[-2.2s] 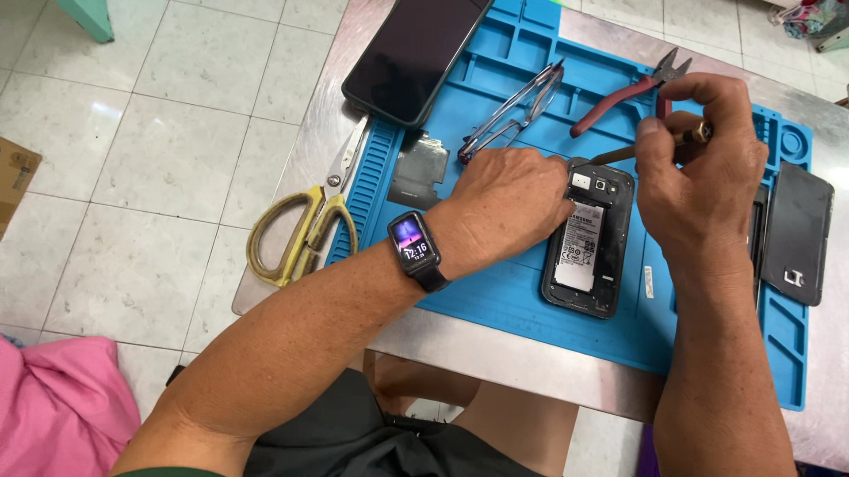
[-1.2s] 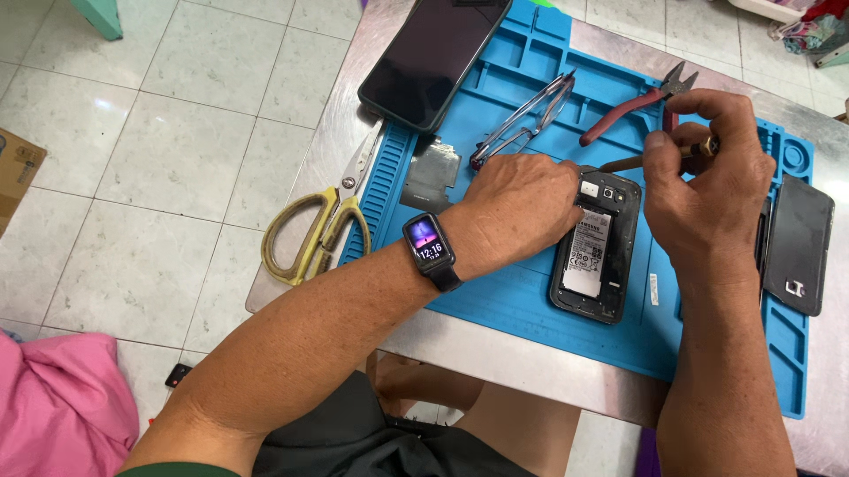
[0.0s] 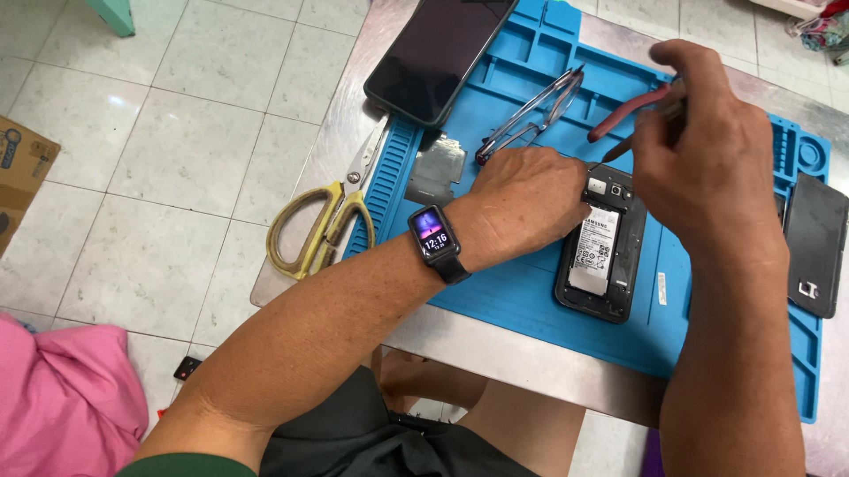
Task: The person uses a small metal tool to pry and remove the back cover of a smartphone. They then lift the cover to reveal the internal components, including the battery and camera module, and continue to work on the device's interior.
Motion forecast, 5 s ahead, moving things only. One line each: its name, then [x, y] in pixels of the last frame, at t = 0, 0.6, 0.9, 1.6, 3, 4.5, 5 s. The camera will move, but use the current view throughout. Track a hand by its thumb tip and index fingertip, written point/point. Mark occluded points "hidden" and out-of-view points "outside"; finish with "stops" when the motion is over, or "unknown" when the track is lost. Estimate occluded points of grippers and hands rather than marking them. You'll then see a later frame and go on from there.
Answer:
small metal precision screwdriver: [639, 138] [670, 152] hidden hidden hidden [650, 136] hidden
left hand: [581, 203]/[568, 196] [585, 205]/[574, 216] [586, 212]/[573, 187] [591, 215]/[578, 183] [586, 209]/[569, 187] [589, 203]/[570, 196] [594, 209]/[568, 196]
right hand: [655, 109]/[652, 59] [666, 121]/[671, 64] [639, 125]/[673, 51] [631, 118]/[672, 62] [619, 126]/[646, 55] [641, 136]/[659, 51] [630, 133]/[666, 55]

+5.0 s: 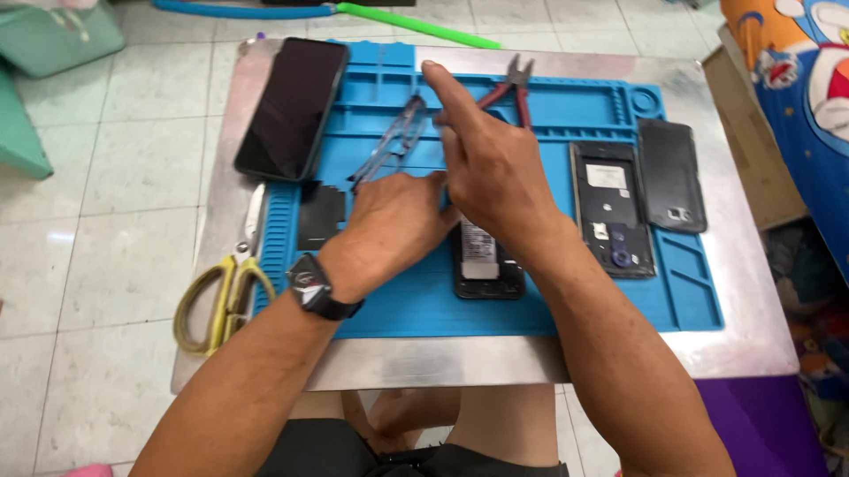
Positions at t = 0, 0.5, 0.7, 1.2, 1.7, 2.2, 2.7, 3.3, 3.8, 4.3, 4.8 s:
small metal precision screwdriver: hidden hidden hidden [473, 140] [466, 149] [474, 150] [477, 142] [482, 153] [510, 136] [501, 139] [499, 140]
right hand: [450, 132]/[431, 68] [448, 129]/[448, 67] [462, 128]/[454, 73] [466, 130]/[467, 65] [468, 151]/[436, 80] [465, 146]/[447, 83] [465, 134]/[464, 76] [471, 140]/[479, 90] [528, 103]/[506, 73] [504, 105]/[490, 82] [489, 105]/[492, 91]

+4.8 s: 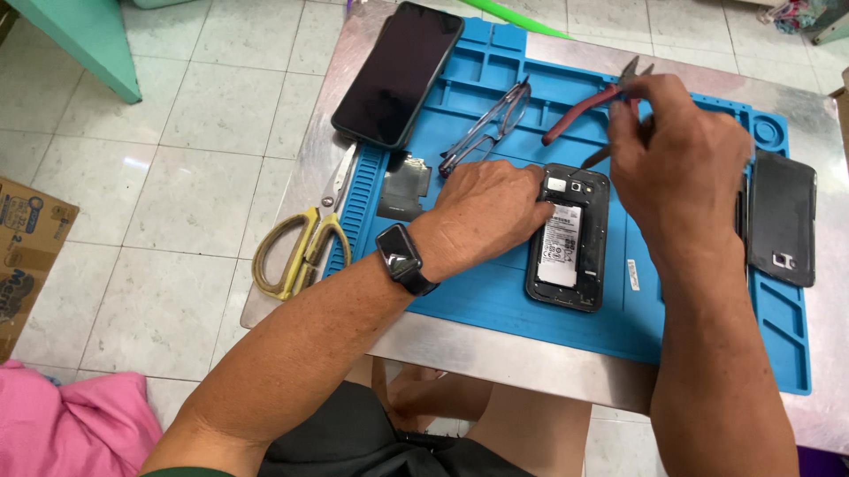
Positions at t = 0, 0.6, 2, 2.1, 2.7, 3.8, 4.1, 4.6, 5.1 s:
small metal precision screwdriver: [616, 144] [611, 145] [596, 154] [591, 157] hidden [613, 146] [609, 150] [624, 143] [612, 147]
right hand: [615, 104]/[623, 90] [623, 137]/[610, 60] [599, 120]/[595, 85] [603, 116]/[613, 90] [620, 126]/[615, 56] [629, 126]/[619, 75] [616, 136]/[616, 57] [609, 118]/[634, 59] [628, 127]/[613, 76]

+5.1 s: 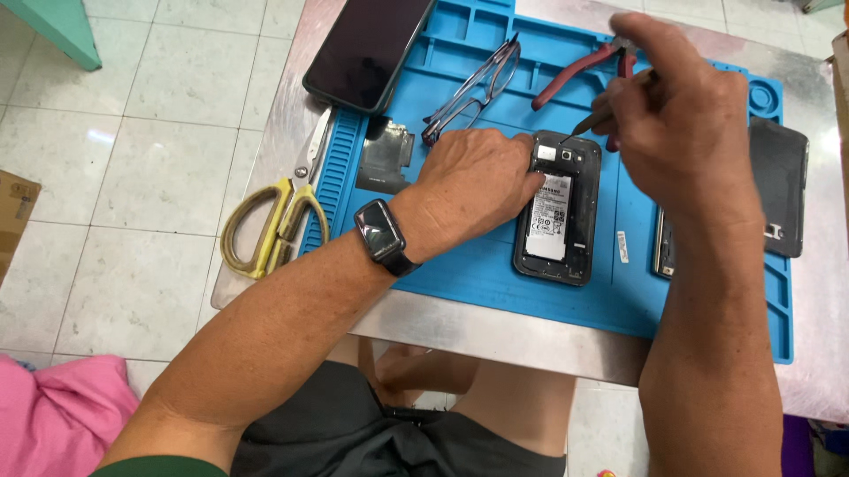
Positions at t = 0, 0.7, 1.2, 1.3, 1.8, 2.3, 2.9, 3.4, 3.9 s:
small metal precision screwdriver: [608, 109] [647, 111] stops
right hand: [625, 86]/[610, 27] [666, 56]/[644, 45] [662, 57]/[643, 47] [665, 61]/[643, 51] [663, 76]/[642, 38] [659, 67]/[644, 41] [655, 73]/[642, 49] [671, 87]/[638, 69] [673, 77]/[642, 57]

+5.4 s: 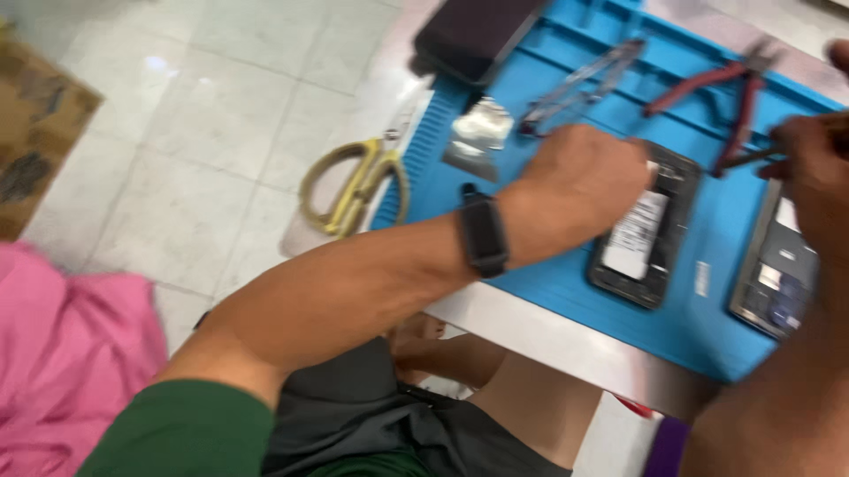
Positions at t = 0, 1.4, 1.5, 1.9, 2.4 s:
small metal precision screwdriver: [783, 147] [802, 142] [801, 140] [799, 142] [795, 145]
right hand: [786, 121]/[827, 53] [819, 112]/outside [819, 109]/outside [826, 111]/outside [810, 115]/[819, 64]

